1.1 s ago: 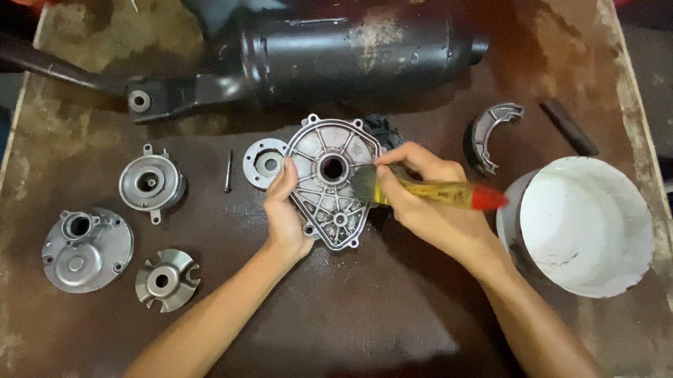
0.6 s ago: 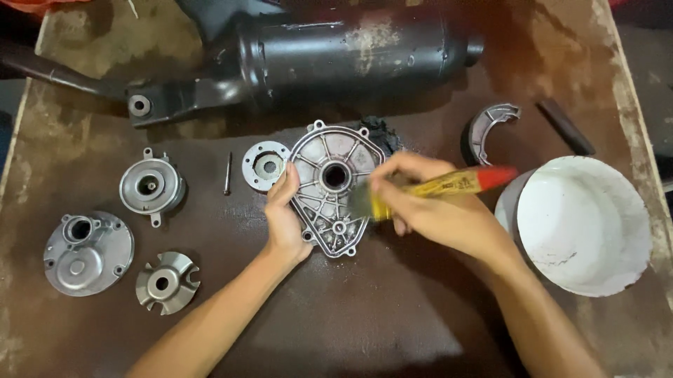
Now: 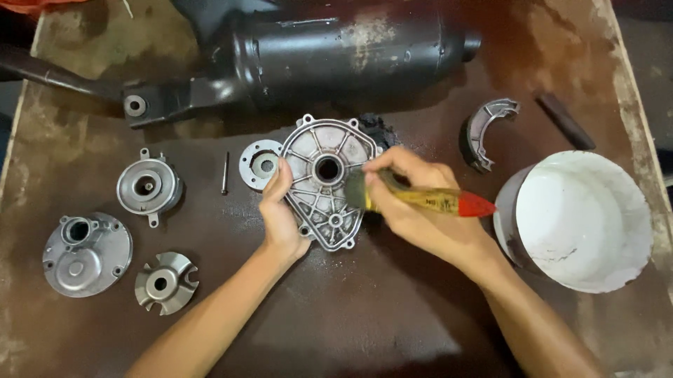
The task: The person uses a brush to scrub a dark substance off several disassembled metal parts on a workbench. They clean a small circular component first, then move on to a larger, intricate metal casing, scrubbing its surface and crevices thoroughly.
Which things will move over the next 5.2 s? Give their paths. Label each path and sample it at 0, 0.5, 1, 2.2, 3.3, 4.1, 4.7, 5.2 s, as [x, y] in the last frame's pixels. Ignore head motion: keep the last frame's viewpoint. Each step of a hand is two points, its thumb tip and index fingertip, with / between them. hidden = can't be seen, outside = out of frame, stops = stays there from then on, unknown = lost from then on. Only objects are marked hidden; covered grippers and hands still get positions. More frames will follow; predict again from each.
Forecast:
right hand: [370, 179]/[365, 174] [380, 166]/[377, 162] [366, 184]/[359, 180] [380, 162]/[375, 155] [383, 161]/[380, 155] [375, 181]/[366, 173] [376, 166]/[377, 151] [371, 187]/[366, 182]

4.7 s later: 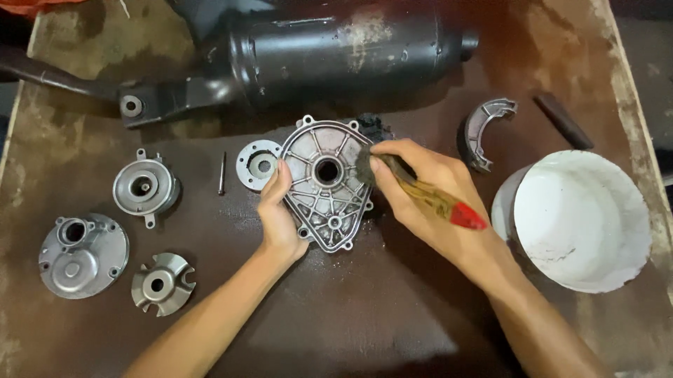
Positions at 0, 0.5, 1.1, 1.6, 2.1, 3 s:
yellow paintbrush with red tip: [423, 193] [419, 196] [419, 198] [420, 191] [419, 188] [433, 184]
right hand: [374, 164]/[375, 149] [369, 186]/[363, 180] [368, 175]/[365, 162] [367, 174]/[365, 165] [362, 179]/[355, 174] [387, 155]/[384, 147]

